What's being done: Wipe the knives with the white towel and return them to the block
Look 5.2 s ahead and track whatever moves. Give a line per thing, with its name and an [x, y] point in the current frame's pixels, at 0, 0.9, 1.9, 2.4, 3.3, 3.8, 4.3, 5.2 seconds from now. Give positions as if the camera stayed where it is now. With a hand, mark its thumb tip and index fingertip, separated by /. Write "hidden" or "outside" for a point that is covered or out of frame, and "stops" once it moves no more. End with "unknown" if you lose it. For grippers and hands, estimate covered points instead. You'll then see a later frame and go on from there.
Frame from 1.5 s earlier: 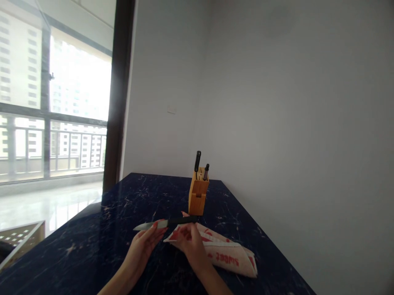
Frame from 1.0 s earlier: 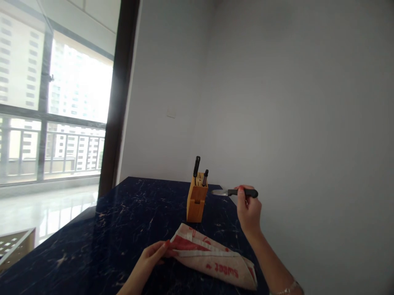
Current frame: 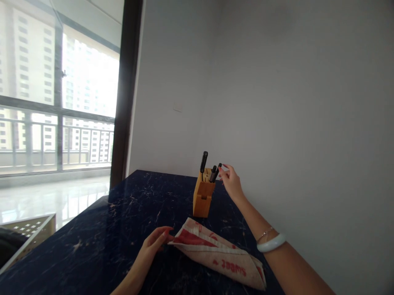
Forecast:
white towel with red print: [217, 253] [214, 252] [218, 256] [221, 260] [208, 251] [206, 250] [204, 250] [218, 239]
left hand: [167, 230]/[172, 229] [179, 251]/[181, 249] [188, 246]/[187, 237] [192, 235]/[188, 233] [211, 290]/[225, 269] [184, 266]/[203, 261] [187, 240]/[185, 247] [203, 205]/[199, 199]
right hand: [221, 170]/[222, 166] [236, 259]/[231, 251] [246, 258]/[249, 263] [252, 255]/[255, 257] [211, 231]/[212, 215] [203, 220]/[204, 221] [210, 248]/[218, 232] [231, 236]/[236, 225]

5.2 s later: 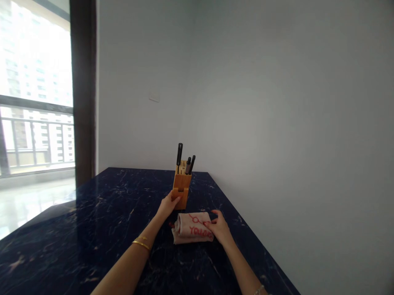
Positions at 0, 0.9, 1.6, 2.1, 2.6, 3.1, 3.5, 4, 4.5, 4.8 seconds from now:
wooden knife block: [182, 187] [194, 187] stops
left hand: [180, 197]/[176, 191] [192, 204]/[187, 195] [161, 243]/[167, 219] [148, 280]/[161, 249] [149, 284]/[161, 252] [149, 285]/[162, 252] [150, 284]/[162, 252] [150, 283]/[163, 252] [176, 251]/[181, 228] [188, 246]/[192, 226]
right hand: [207, 223]/[212, 212] [209, 214]/[211, 210] [161, 259]/[158, 251] [152, 282]/[148, 257] [153, 287]/[149, 255] [156, 286]/[149, 257] [155, 287]/[148, 256] [176, 241]/[172, 233] [188, 195]/[211, 185] [190, 195]/[209, 183]

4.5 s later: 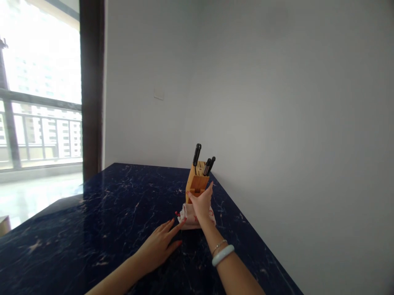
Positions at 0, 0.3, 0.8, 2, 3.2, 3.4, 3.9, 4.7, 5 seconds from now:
white towel with red print: [196, 216] [196, 216] [196, 216] [196, 216] [196, 216] [196, 216] [196, 216] [199, 215] [185, 216]
left hand: [179, 242]/[184, 222] [191, 239]/[195, 220] [196, 243]/[196, 221] [155, 272]/[164, 243] [155, 274]/[164, 243] unknown
right hand: [191, 191]/[213, 182] [193, 191]/[211, 180] [200, 195]/[218, 185] [175, 255]/[165, 239] [175, 255]/[164, 240] unknown

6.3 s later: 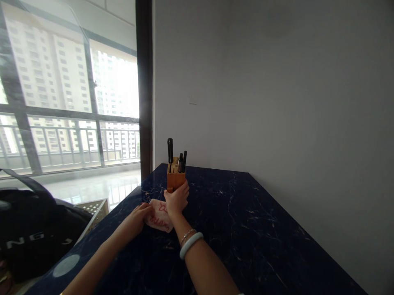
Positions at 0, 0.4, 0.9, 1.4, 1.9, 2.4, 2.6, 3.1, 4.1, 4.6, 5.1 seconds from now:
white towel with red print: [159, 216] [159, 215] [158, 213] [161, 213] [162, 213] [162, 213] [162, 213] [162, 213] [162, 213] [158, 214] [201, 230]
wooden knife block: [176, 179] [170, 179] [168, 178] [169, 178] [169, 178] [169, 178] [169, 178] [169, 178] [169, 178] [187, 181] [204, 184]
left hand: [141, 221]/[154, 218] [142, 222]/[154, 217] [142, 221]/[155, 215] [145, 215]/[155, 207] [218, 249]/[219, 230] [211, 245]/[216, 229] [210, 247]/[215, 230] [210, 249]/[216, 231] [186, 202]/[180, 201] unknown
right hand: [168, 190]/[186, 180] [162, 191]/[179, 182] [166, 193]/[178, 182] [216, 232]/[208, 213] [226, 241]/[216, 225] [222, 241]/[217, 222] [220, 243]/[214, 224] unknown

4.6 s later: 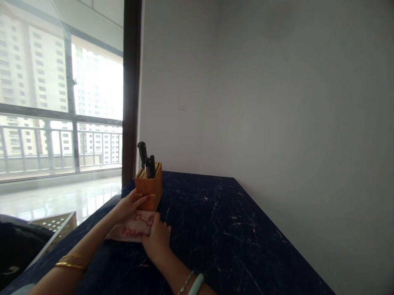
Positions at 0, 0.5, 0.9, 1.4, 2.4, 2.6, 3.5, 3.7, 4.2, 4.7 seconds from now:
white towel with red print: [133, 227] [180, 242] [193, 237] [203, 225] stops
wooden knife block: [168, 189] [187, 191] [203, 194] [215, 191] [216, 191] [212, 192] stops
black-handled cleaver: [143, 158] [143, 158] [143, 158] [143, 158] [143, 158] [143, 158] [212, 160] [213, 145] [177, 189] [172, 216]
right hand: [146, 236]/[153, 217] [201, 255]/[194, 237] [213, 246]/[206, 234] [220, 233]/[215, 221] [218, 210]/[214, 200] [229, 204]/[229, 190] [212, 140]/[214, 142] [215, 112]/[217, 115] [165, 188]/[166, 179] [174, 241]/[169, 236]

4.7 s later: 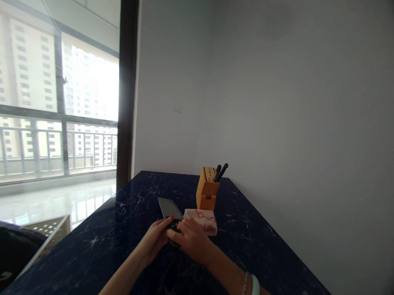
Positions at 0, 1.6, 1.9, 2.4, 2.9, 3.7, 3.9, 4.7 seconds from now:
white towel with red print: [201, 221] [226, 222] [226, 221] [237, 199] [232, 208] [224, 228] [223, 230] [223, 233]
black-handled cleaver: [171, 215] [160, 249] [163, 247] [168, 244] [171, 244] [174, 251] [176, 249] [178, 247]
left hand: [174, 218]/[177, 220] [148, 245]/[158, 247] [155, 248]/[162, 249] [157, 252]/[164, 246] [165, 244]/[168, 247] [165, 255]/[175, 237] [171, 248]/[176, 240] [176, 249]/[174, 236]
right hand: [174, 237]/[168, 233] [227, 224]/[225, 218] [232, 211]/[231, 211] [253, 177]/[252, 181] [238, 197]/[234, 199] [213, 217]/[210, 218] [211, 220]/[208, 220] [198, 232]/[193, 226]

